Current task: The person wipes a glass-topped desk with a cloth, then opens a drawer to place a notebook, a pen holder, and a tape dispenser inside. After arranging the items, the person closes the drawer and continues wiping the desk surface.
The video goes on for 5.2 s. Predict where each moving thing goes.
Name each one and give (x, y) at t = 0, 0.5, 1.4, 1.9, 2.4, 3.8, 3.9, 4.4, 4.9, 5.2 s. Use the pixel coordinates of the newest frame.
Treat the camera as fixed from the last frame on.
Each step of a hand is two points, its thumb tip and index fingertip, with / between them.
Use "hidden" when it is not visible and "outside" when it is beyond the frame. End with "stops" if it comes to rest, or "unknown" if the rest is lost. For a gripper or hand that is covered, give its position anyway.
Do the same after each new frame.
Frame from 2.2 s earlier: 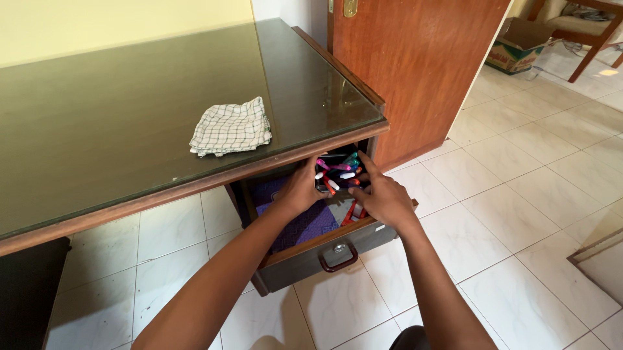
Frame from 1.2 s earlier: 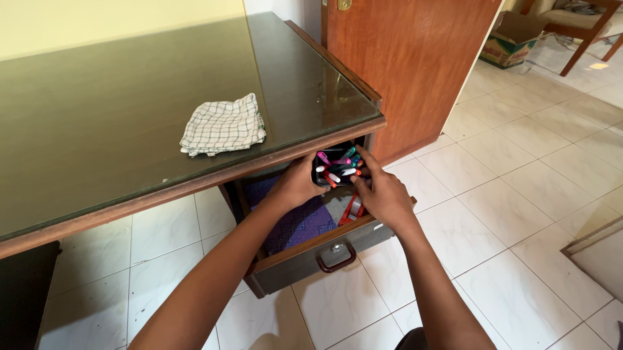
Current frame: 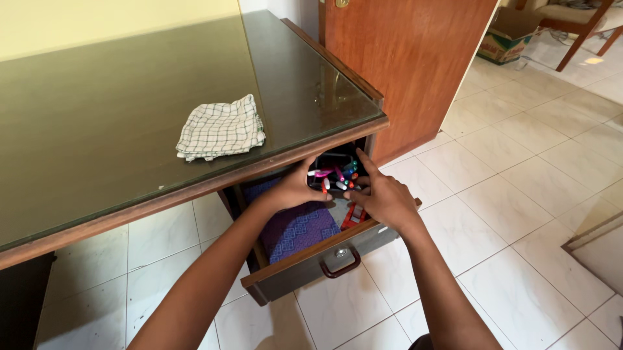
black pen holder with pens: (333, 173) (331, 172) (318, 178) (316, 179) (321, 179) (321, 183) (320, 180) (323, 173) (327, 169) (328, 170)
left hand: (328, 201)/(322, 149) (315, 191)/(311, 156) (303, 165)/(302, 158) (319, 213)/(300, 158) (325, 204)/(298, 161) (318, 235)/(296, 167) (318, 236)/(297, 166) (330, 216)/(297, 160) (329, 191)/(303, 157) (329, 190)/(304, 158)
right hand: (345, 197)/(360, 147) (343, 197)/(358, 151) (320, 196)/(324, 172) (324, 196)/(330, 170) (329, 194)/(331, 175) (329, 205)/(345, 169) (330, 196)/(343, 178) (335, 177)/(339, 164) (342, 168)/(345, 165) (345, 165)/(347, 166)

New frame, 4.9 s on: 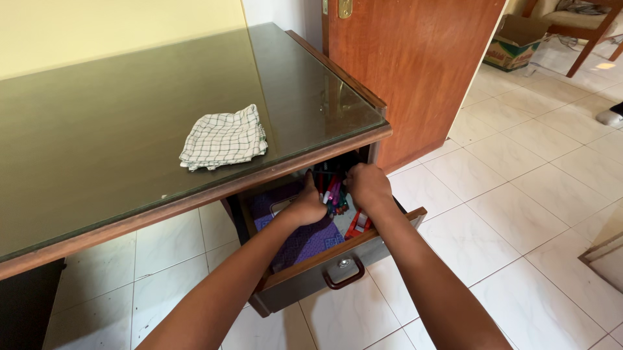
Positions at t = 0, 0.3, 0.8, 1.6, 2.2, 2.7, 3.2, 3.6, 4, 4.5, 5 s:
dark drawer with lock and white sticker: (330, 249) (330, 249) (330, 249) (322, 250) (314, 228) (301, 210) (291, 195) (286, 191) (283, 189) (279, 198) (279, 198)
dark drawer with white bottom: hidden hidden hidden hidden hidden (302, 229) (302, 229) (302, 229) (302, 229) (306, 231) (319, 251)
left hand: (333, 203)/(306, 169) (333, 203)/(308, 171) (342, 202)/(332, 184) (304, 272)/(299, 251) (282, 249)/(283, 225) (267, 209)/(199, 206) (260, 194)/(200, 194) (259, 189)/(210, 187) (259, 186)/(208, 185) (254, 196)/(206, 189) (250, 282)/(251, 278)
right hand: (346, 180)/(349, 178) (349, 177)/(352, 179) (354, 178)/(357, 180) (359, 232)/(365, 212) (326, 241)/(360, 198) (306, 208)/(351, 171) (299, 191)/(339, 155) (296, 187)/(334, 153) (332, 226)/(334, 230) (318, 240)/(315, 247) (337, 270)/(334, 277)

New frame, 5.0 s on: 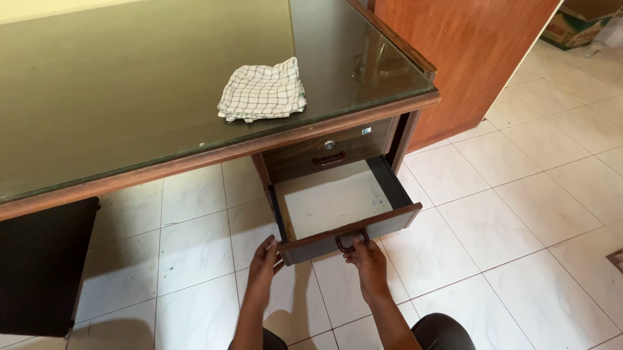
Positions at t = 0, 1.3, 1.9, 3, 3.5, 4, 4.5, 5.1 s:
dark drawer with white bottom: (343, 216) (327, 189) (325, 184) (318, 187) hidden hidden hidden hidden
white checkered cloth: (263, 91) (263, 91) (263, 91) (271, 98) (258, 93) (363, 49) (375, 48) (364, 21)
left hand: (271, 239)/(272, 237) (275, 199)/(258, 190) (273, 196)/(261, 197) (267, 102)/(268, 81) (232, 93)/(224, 61) (221, 79)/(221, 62) (213, 73)/(210, 55) (230, 91)/(215, 76)
right hand: (356, 238)/(353, 245) (326, 200)/(363, 174) (325, 201)/(360, 170) (284, 100)/(283, 88) (256, 102)/(262, 87) (321, 57)/(343, 31) (345, 76)/(346, 46) (349, 34)/(345, 9)

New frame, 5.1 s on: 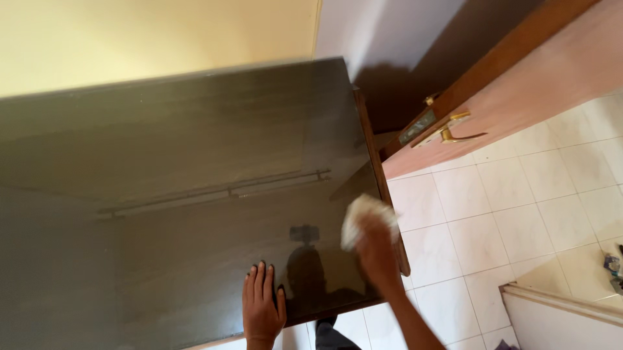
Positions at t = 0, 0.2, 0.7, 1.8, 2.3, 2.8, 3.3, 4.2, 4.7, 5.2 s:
white checkered cloth: (370, 223) (336, 216) (373, 204) hidden (334, 179) (253, 151) (320, 129) (369, 240) (287, 281) (286, 264)
left hand: (278, 286)/(269, 266) (277, 288)/(267, 268) (261, 276)/(254, 262) (242, 208)/(233, 191) (243, 214)/(229, 193) (246, 219)/(233, 199) (243, 219)/(230, 197) (243, 210)/(230, 190) (273, 289)/(277, 270) (303, 291)/(291, 256)
right hand: (357, 236)/(361, 213) (323, 233)/(323, 210) (344, 199)/(348, 178) unknown

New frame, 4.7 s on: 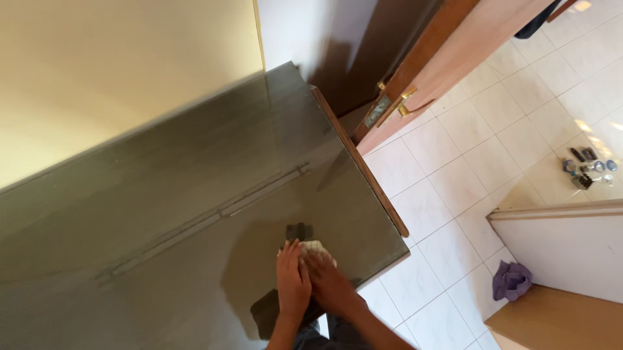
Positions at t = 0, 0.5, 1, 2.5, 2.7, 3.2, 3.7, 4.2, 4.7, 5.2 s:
white checkered cloth: (311, 257) (308, 246) (306, 241) (354, 225) (307, 232) (282, 271) (380, 237) (266, 299) (153, 340) (304, 254)
left hand: (302, 262)/(301, 246) (328, 257)/(309, 231) (316, 247)/(306, 234) (347, 231)/(350, 225) (301, 238)/(302, 238) (297, 282)/(289, 255) (379, 253)/(393, 230) (278, 311)/(268, 283) (174, 336)/(148, 319) (306, 272)/(309, 251)
right hand: (309, 284)/(301, 262) (380, 266)/(378, 248) (389, 257)/(380, 250) (364, 281)/(355, 254) (368, 266)/(356, 242) (419, 244)/(415, 237) (441, 240)/(436, 233) (385, 243)/(379, 227) (348, 271)/(349, 246) (378, 278)/(383, 260)

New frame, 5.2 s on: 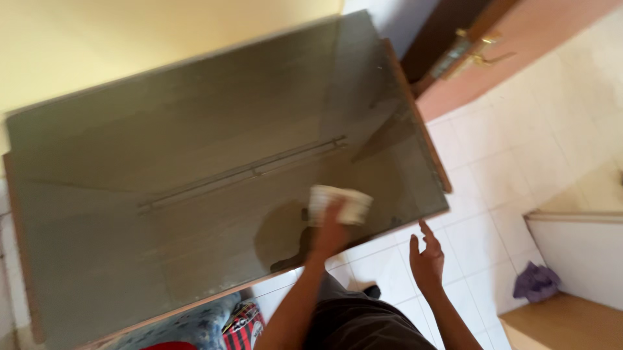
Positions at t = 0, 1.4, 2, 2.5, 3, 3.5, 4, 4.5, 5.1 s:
white checkered cloth: (339, 206) (315, 240) (291, 236) (306, 236) (389, 206) (385, 203) (414, 175) (319, 234) (424, 200)
left hand: (338, 224)/(344, 203) (313, 259)/(331, 235) (304, 257)/(300, 227) (274, 257)/(257, 226) (302, 242)/(294, 219) (304, 231)/(294, 214) (309, 253)/(297, 233) (282, 260)/(276, 243) (326, 238)/(315, 217)
right hand: (413, 238)/(421, 222) (343, 248)/(345, 233) (311, 251)/(316, 230) (301, 257)/(296, 233) (364, 230)/(360, 207) (410, 207)/(407, 186) (400, 189)/(405, 169) (320, 254)/(307, 238) (376, 218)/(374, 197)

